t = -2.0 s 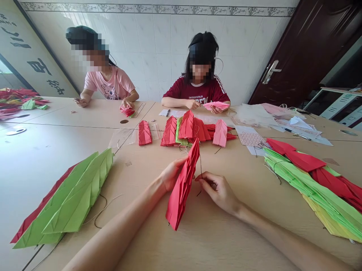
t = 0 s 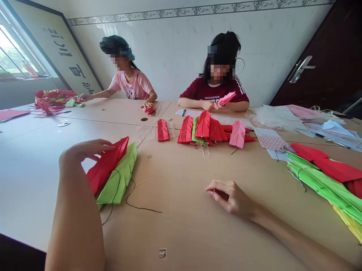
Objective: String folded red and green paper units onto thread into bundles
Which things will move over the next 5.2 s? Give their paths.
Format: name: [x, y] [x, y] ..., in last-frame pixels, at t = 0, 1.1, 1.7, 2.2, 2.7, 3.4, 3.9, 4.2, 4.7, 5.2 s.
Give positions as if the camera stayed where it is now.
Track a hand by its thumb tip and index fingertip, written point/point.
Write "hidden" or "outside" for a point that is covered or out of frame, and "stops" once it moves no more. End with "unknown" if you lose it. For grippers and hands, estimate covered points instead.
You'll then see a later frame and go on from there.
green folded paper bundle on thread: [328, 192] [328, 192] [323, 183] [306, 182] [267, 189] [218, 179] [217, 177] [222, 177] [216, 175] [235, 165]
right hand: [212, 193]/[207, 195] [286, 157]/[288, 152] [288, 167]/[276, 155] [269, 176]/[258, 157] [232, 161]/[237, 145] [227, 160]/[224, 158] [244, 159]/[246, 169] [247, 151]/[250, 156] [229, 156]/[221, 159] [243, 156]/[242, 158]

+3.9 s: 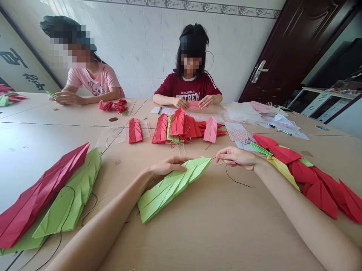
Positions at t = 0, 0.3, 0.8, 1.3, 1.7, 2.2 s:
green folded paper bundle on thread: [173, 187] [175, 188] [177, 183] [194, 169] [185, 165] [176, 163]
small green folded paper unit: hidden hidden hidden [217, 156] [225, 153] [223, 157]
left hand: [189, 171]/[198, 161] [191, 170]/[198, 160] [192, 161]/[190, 157] [196, 190]/[196, 158] [169, 179]/[179, 159] [160, 175]/[171, 156]
right hand: [215, 155]/[218, 164] [218, 147]/[221, 151] [201, 154]/[195, 157] [215, 151]/[214, 154] [230, 147]/[229, 148] [225, 150]/[232, 144]

